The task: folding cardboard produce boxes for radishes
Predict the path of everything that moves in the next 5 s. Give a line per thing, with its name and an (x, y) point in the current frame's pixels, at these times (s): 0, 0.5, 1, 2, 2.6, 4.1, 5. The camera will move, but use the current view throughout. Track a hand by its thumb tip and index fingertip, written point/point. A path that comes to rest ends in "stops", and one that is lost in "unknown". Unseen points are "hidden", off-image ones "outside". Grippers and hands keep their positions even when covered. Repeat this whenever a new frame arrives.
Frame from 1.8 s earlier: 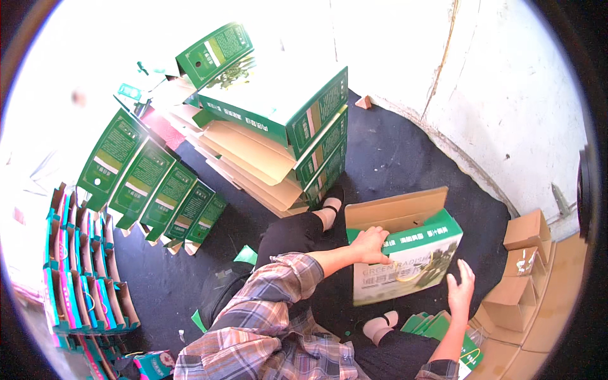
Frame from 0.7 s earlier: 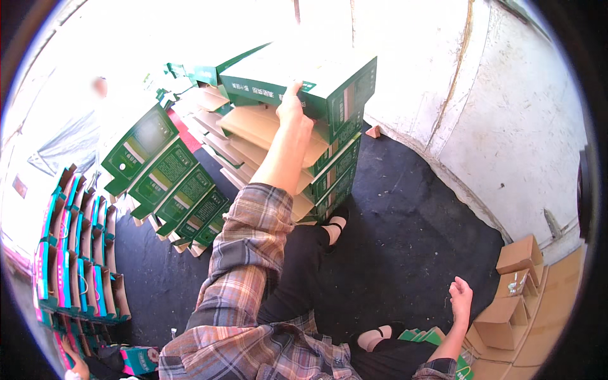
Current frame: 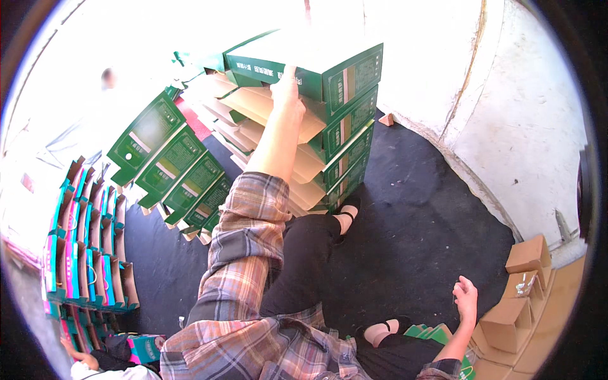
stack of green folded boxes: (171, 166) (171, 166) (171, 166) (171, 166) (180, 176) (191, 168) (191, 168)
left hand: (291, 62)/(287, 69) (309, 165)/(302, 145) (241, 202)/(237, 197) (216, 222)/(213, 224) (213, 215)/(205, 216) (294, 234)/(302, 215) (367, 263)/(383, 251)
right hand: (457, 288)/(461, 278) (453, 289)/(457, 279) (452, 294)/(455, 281) (440, 278)/(444, 275) (436, 312)/(440, 308) (454, 350)/(458, 346) (379, 377)/(377, 376)

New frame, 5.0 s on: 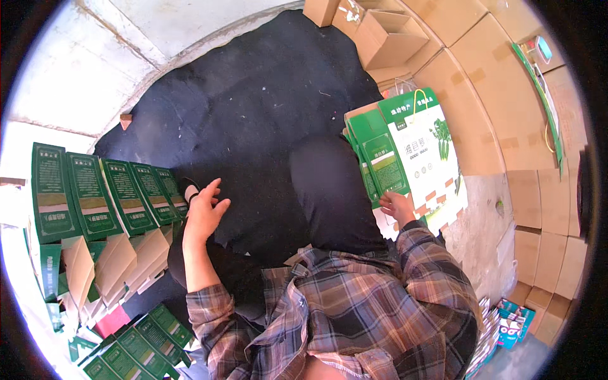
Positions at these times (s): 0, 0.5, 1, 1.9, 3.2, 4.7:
green and white radish box: (418, 157) (419, 160) (435, 142) (380, 56) (237, 149) (228, 149)
left hand: (228, 205)/(220, 182) (231, 202)/(222, 180) (230, 200)/(221, 177) (216, 191)/(204, 171) (167, 180)/(159, 176) (198, 190)/(164, 176)
right hand: (385, 192)/(384, 192) (385, 187)/(376, 187) (440, 170)/(433, 168) (461, 82)/(459, 71) (298, 78)/(329, 48) (294, 76)/(284, 54)

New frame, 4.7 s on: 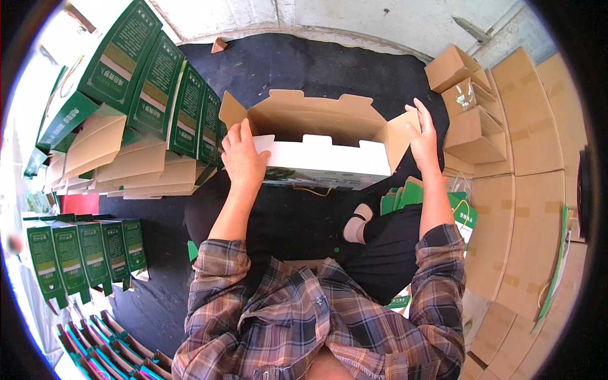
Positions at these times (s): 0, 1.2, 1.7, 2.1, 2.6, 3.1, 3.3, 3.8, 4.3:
green and white radish box: (318, 142) (316, 154) (317, 159) (318, 178) (323, 172) (322, 147) (320, 151) (324, 162) (325, 162)
left hand: (264, 155)/(244, 121) (264, 142)/(259, 130) (281, 153)/(269, 125) (251, 126)/(244, 132) (262, 152)/(255, 140) (253, 143)/(255, 148) (255, 151)/(255, 154) (264, 155)/(259, 150) (282, 182)/(269, 156)
right hand: (407, 125)/(411, 102) (367, 147)/(371, 131) (361, 156)/(370, 135) (387, 138)/(385, 145) (389, 153)/(382, 163) (394, 148)/(387, 150) (386, 162)/(383, 160) (391, 163)/(385, 154) (384, 156)/(380, 151)

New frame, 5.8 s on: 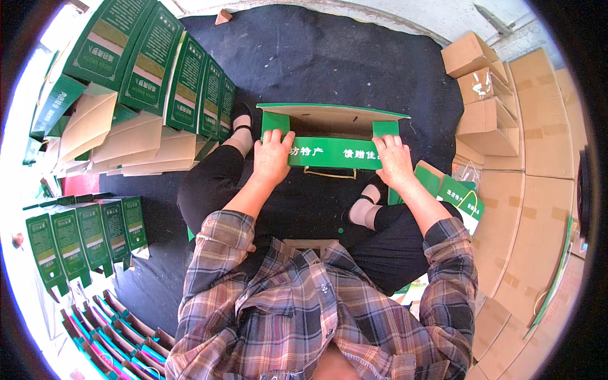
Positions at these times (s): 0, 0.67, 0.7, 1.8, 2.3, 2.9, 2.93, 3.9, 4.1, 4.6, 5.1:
green and white radish box: (331, 139) (331, 139) (332, 139) (348, 134) (252, 34) (80, 270) (84, 268) (165, 225) (164, 224) (159, 225) (155, 233)
green and white radish box: (464, 209) (464, 209) (464, 209) (464, 209) (464, 209) (464, 209) (464, 209) (464, 209) (464, 209) (464, 209) (434, 230)
left hand: (283, 160)/(292, 134) (283, 157)/(291, 133) (283, 158)/(291, 133) (331, 165)/(317, 131) (218, 174)/(160, 89) (108, 304)/(100, 300) (114, 303)/(106, 300) (171, 247)/(176, 240) (182, 245)/(181, 238) (170, 249)/(162, 245) (161, 186)/(161, 170)
right hand: (383, 169)/(376, 140) (383, 168)/(377, 142) (383, 168)/(377, 143) (440, 126)/(444, 110) (487, 156)/(487, 146) (491, 163)/(491, 154) (491, 164)/(491, 154) (444, 227)/(441, 223) (426, 193)/(421, 190) (413, 237)/(408, 232) (396, 244)/(396, 241)

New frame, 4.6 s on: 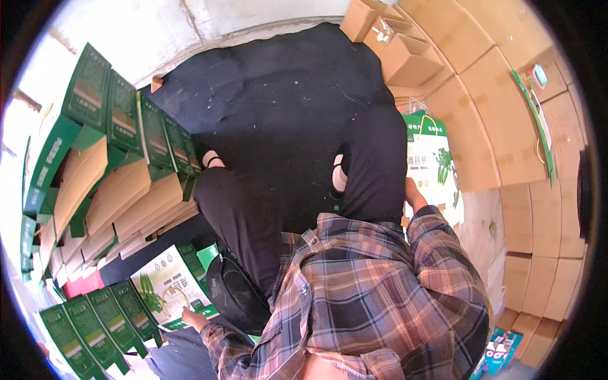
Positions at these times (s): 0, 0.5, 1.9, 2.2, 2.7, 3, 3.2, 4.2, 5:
green and white radish box: (427, 169) (424, 171) (447, 152) (465, 121) (377, 69) (291, 63) (270, 78) (283, 104) (283, 108)
left hand: (193, 306)/(184, 305) (161, 209)/(157, 198) (268, 173)/(268, 161) (271, 170)/(271, 159) (232, 131)/(227, 123) (169, 118)/(170, 118) (176, 124)/(175, 122) (214, 129)/(200, 124) (219, 135)/(214, 128)
right hand: (398, 179)/(393, 179) (390, 196)/(388, 195) (451, 163)/(446, 163) (470, 155)/(470, 154) (447, 82)/(448, 75) (395, 41)/(394, 30) (362, 34)/(367, 26) (353, 67)/(367, 53) (346, 64)/(339, 56)

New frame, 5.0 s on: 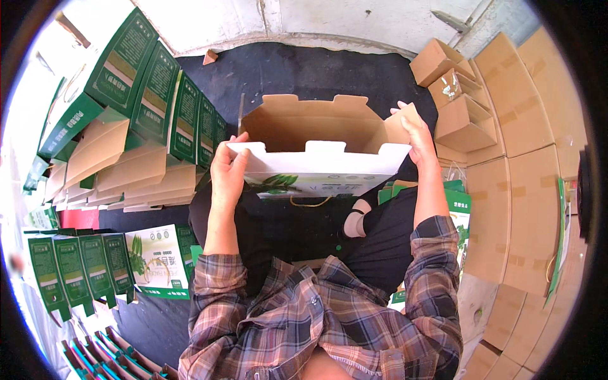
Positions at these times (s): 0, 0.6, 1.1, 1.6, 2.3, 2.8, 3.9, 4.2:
green and white radish box: (321, 147) (315, 152) (320, 149) (319, 157) (322, 164) (320, 173) (318, 139) (314, 158)
left hand: (247, 151)/(245, 141) (265, 166)/(248, 131) (270, 165)/(270, 134) (269, 154)/(267, 150) (283, 166)/(261, 134) (264, 146)/(252, 144) (247, 155)/(251, 152) (249, 166)/(251, 168)
right hand: (403, 117)/(399, 104) (399, 124)/(395, 106) (365, 136)/(370, 107) (372, 134)/(373, 126) (357, 158)/(367, 133) (376, 134)/(380, 135) (386, 146)/(381, 142) (377, 161)/(374, 158)

